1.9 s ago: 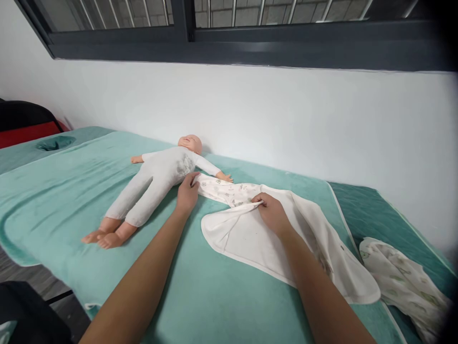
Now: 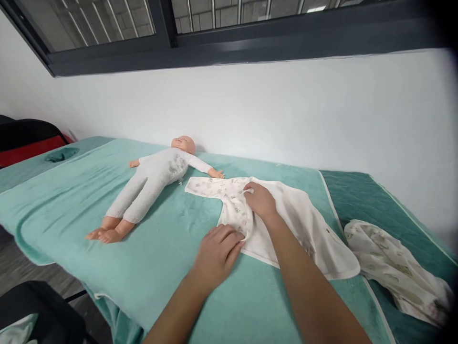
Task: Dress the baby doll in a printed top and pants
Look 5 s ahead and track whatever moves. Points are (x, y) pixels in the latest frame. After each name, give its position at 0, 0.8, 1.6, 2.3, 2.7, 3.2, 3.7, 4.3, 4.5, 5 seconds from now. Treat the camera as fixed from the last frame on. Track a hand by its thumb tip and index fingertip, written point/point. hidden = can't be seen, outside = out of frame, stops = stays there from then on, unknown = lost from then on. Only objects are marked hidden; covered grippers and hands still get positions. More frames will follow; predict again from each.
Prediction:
white printed baby top: (268, 222) (268, 220) (267, 222) (268, 223) (263, 225) (255, 224) (258, 223) stops
left hand: (240, 244)/(245, 241) (242, 245)/(248, 243) (236, 237)/(238, 239) (228, 233)/(232, 234) (196, 215)/(200, 216) (191, 215)/(195, 214) (196, 216)/(194, 213) (198, 205)/(195, 209) (193, 207)/(191, 205) (207, 214)/(211, 210)
right hand: (249, 192)/(245, 190) (249, 188)/(245, 180) (260, 190)/(257, 184) (259, 187)/(257, 184) (248, 185)/(243, 177) (234, 179)/(234, 182) (234, 181)/(231, 180) (231, 185)/(226, 183) stops

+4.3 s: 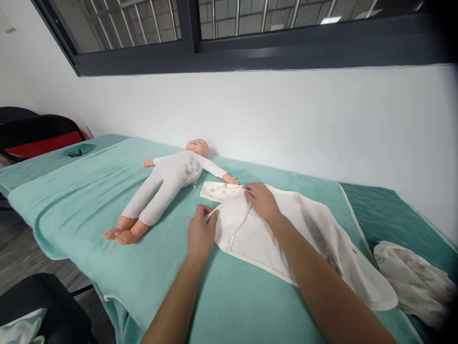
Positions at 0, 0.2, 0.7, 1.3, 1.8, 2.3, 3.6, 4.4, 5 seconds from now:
white printed baby top: (285, 235) (284, 236) (284, 236) (284, 236) (285, 235) (281, 234) (285, 233) (279, 229) (268, 225)
left hand: (215, 211)/(212, 214) (211, 212)/(209, 210) (226, 221)/(229, 217) (245, 239)/(245, 240) (246, 235)/(250, 221) (237, 194)/(239, 188) (319, 200)/(305, 199) (299, 198)/(290, 193) (291, 210)/(285, 192)
right hand: (249, 191)/(243, 189) (248, 192)/(242, 189) (249, 193)/(243, 190) (253, 192)/(249, 189) (249, 192)/(254, 184) (248, 192)/(255, 182) (336, 217)/(324, 210) (343, 230)/(347, 240) (320, 219)/(324, 224)

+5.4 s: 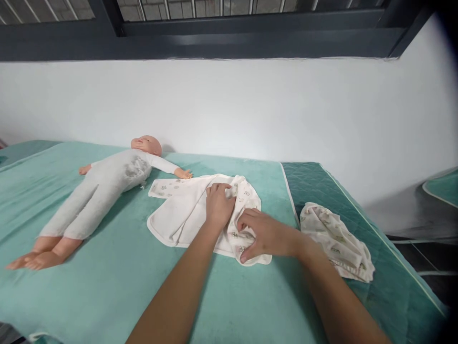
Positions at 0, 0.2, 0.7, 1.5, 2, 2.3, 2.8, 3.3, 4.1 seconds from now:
white printed baby top: (213, 215) (213, 215) (216, 213) (218, 213) (219, 213) stops
left hand: (231, 197)/(231, 188) (229, 197)/(231, 191) (236, 193)/(238, 187) (248, 198)/(246, 190) (241, 194)/(237, 201) (265, 204)/(272, 202) (276, 222)/(272, 231) (275, 228)/(278, 225) (294, 271)/(293, 267)
right hand: (244, 260)/(244, 233) (242, 239)/(246, 238) (309, 186)/(306, 189) (293, 192)/(293, 180) (261, 203)/(261, 191) (267, 189)/(262, 193) (270, 189)/(271, 191) (270, 189)/(274, 182) (253, 185)/(253, 185)

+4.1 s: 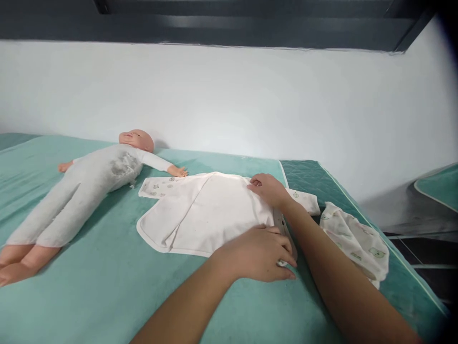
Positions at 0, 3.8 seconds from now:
white printed baby top: (219, 213) (232, 223)
baby doll: (92, 177) (82, 188)
left hand: (299, 278)/(297, 273) (31, 201)/(70, 206)
right hand: (252, 184)/(252, 184) (114, 149)/(135, 152)

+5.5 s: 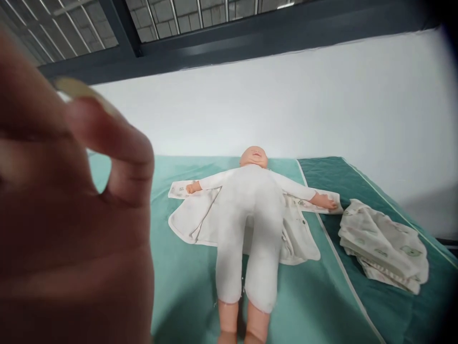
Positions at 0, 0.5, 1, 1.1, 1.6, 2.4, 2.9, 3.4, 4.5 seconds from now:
white printed baby top: (249, 222) (249, 222) (249, 222) (256, 222) (259, 225) (256, 221) (258, 219) (260, 219) (257, 213)
baby doll: (250, 203) (250, 203) (250, 203) (250, 203) (258, 204) (262, 204) (260, 204) stops

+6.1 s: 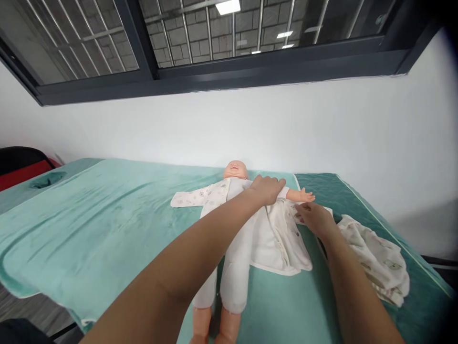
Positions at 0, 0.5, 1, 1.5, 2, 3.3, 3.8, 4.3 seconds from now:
white printed baby top: (256, 225) (256, 222) (256, 219) (241, 213) (238, 214) (235, 211) stops
left hand: (273, 196)/(280, 188) (266, 196)/(272, 192) (263, 199)/(267, 191) (253, 184)/(257, 186) (249, 177)/(249, 177) (234, 184)/(241, 184) (255, 202)/(264, 198) (273, 216)/(276, 203)

